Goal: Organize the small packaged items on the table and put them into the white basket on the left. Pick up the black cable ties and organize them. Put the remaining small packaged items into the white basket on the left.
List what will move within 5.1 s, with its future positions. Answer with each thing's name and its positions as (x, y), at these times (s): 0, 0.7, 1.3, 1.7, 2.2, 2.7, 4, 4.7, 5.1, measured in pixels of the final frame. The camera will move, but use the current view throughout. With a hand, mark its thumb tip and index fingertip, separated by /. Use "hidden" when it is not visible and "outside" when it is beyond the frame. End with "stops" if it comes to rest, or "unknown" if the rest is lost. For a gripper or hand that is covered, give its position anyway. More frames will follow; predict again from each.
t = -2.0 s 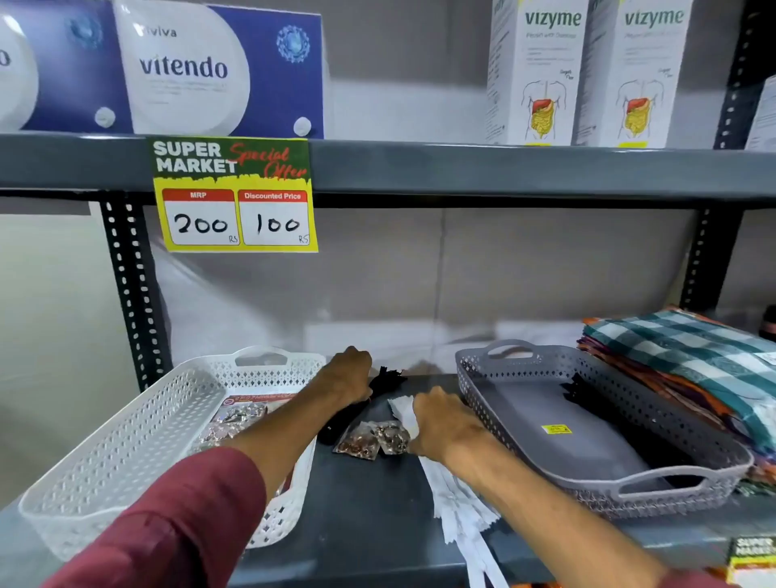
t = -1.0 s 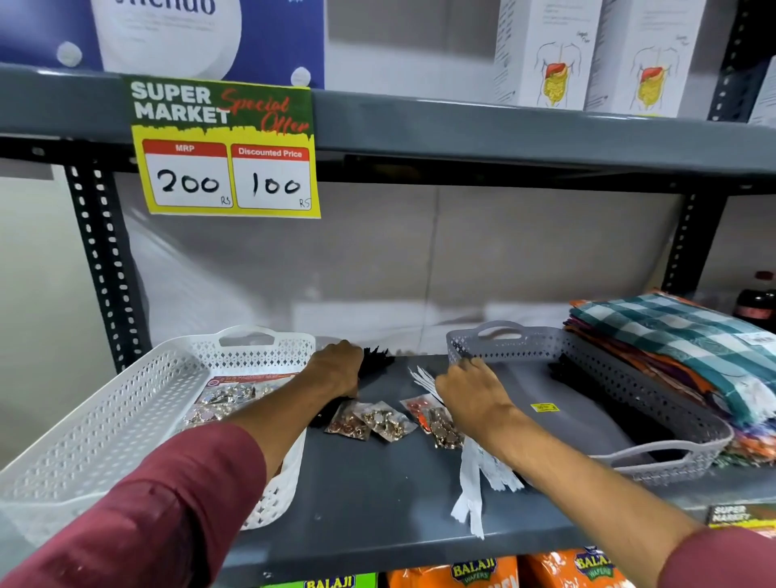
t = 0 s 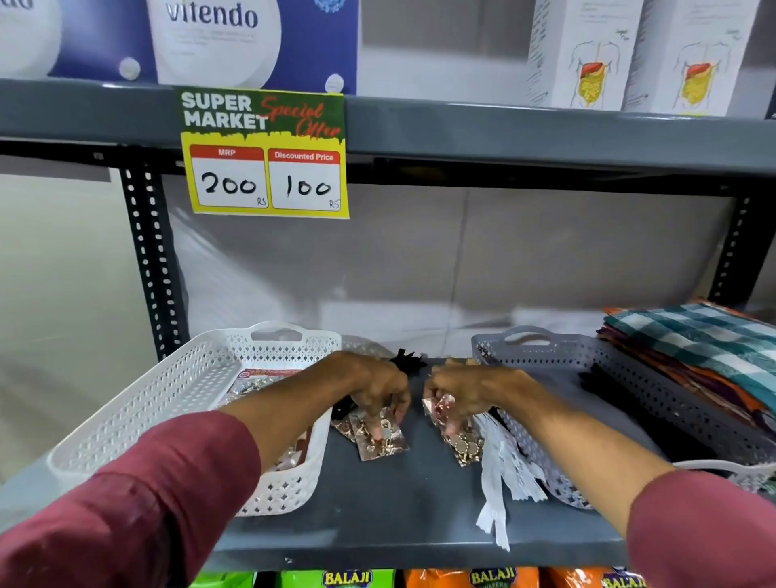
bundle of black ties: (394, 366) (394, 366) (371, 381) (397, 365) (436, 351) (496, 416) (457, 440) stops
packet of large gold buttons: (462, 439) (369, 442) (353, 475) stops
packet of orange buttons: (439, 410) hidden hidden hidden hidden hidden (364, 441) stops
packet of metal buttons: (381, 436) (391, 439) (404, 443) (404, 443) (404, 443) (404, 443) (394, 444) (331, 322) (248, 359)
packet of metal buttons: (348, 424) (348, 424) (348, 424) (348, 424) (348, 424) (348, 424) (427, 426) (370, 341) (306, 363)
left hand: (374, 440)/(395, 424) (372, 354)/(373, 354) (386, 375)/(377, 357) (380, 373)/(375, 355) (432, 328)/(421, 330) (492, 383)/(490, 382) (377, 418)/(382, 415) (324, 298)/(318, 302) (246, 341)/(240, 342)
right hand: (447, 433)/(427, 395) (356, 427)/(346, 396) (394, 365)/(392, 370) (450, 352)/(447, 355) (475, 332)/(468, 337) (480, 325)/(489, 355) (421, 416)/(416, 403) (371, 320)/(368, 315) (320, 349)/(315, 344)

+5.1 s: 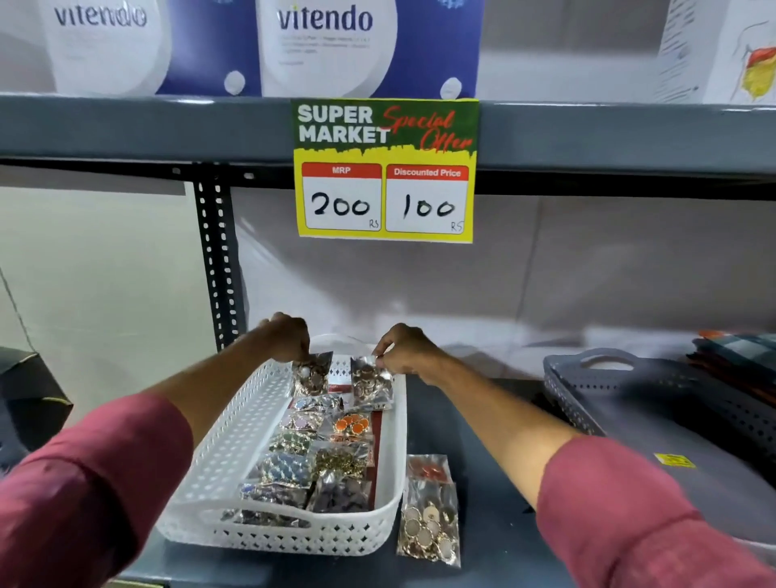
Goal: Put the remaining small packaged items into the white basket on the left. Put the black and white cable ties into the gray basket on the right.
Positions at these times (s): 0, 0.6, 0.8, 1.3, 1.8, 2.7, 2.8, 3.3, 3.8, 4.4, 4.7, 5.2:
bundle of white ties: (609, 522) (609, 522) (609, 522) (609, 522) (609, 522) (609, 522) (609, 522) (618, 529) (559, 509) (648, 387) (664, 465) (692, 490)
bundle of black ties: (565, 493) (565, 493) (565, 493) (565, 493) (565, 493) (565, 493) (565, 493) (587, 485) (622, 484) (753, 395) (735, 468) (703, 471)
packet of large gold buttons: (429, 521) (429, 521) (429, 521) (423, 520) (390, 360) (292, 423) stops
packet of orange buttons: (427, 469) (427, 469) (427, 469) (430, 409) (432, 354) (343, 426) stops
packet of metal buttons: (312, 376) (316, 396) (316, 396) (316, 396) (316, 396) hidden hidden hidden hidden hidden hidden hidden
left hand: (307, 355)/(300, 356) (325, 359)/(324, 355) (405, 390)/(399, 388) (441, 496)/(440, 478) (397, 345)/(398, 343) (359, 384)/(352, 374) (404, 380)/(395, 377) (534, 445)/(530, 451) (551, 440)/(538, 432) (616, 327)/(592, 318) (646, 417)/(626, 387) (659, 424)/(643, 418)
right hand: (383, 367)/(376, 361) (388, 358)/(388, 357) (432, 393)/(430, 396) (458, 455)/(463, 455) (441, 342)/(433, 331) (402, 372)/(397, 365) (446, 364)/(445, 364) (555, 434)/(551, 425) (567, 443)/(557, 413) (692, 370)/(696, 361) (692, 444)/(697, 431) (681, 438)/(681, 437)

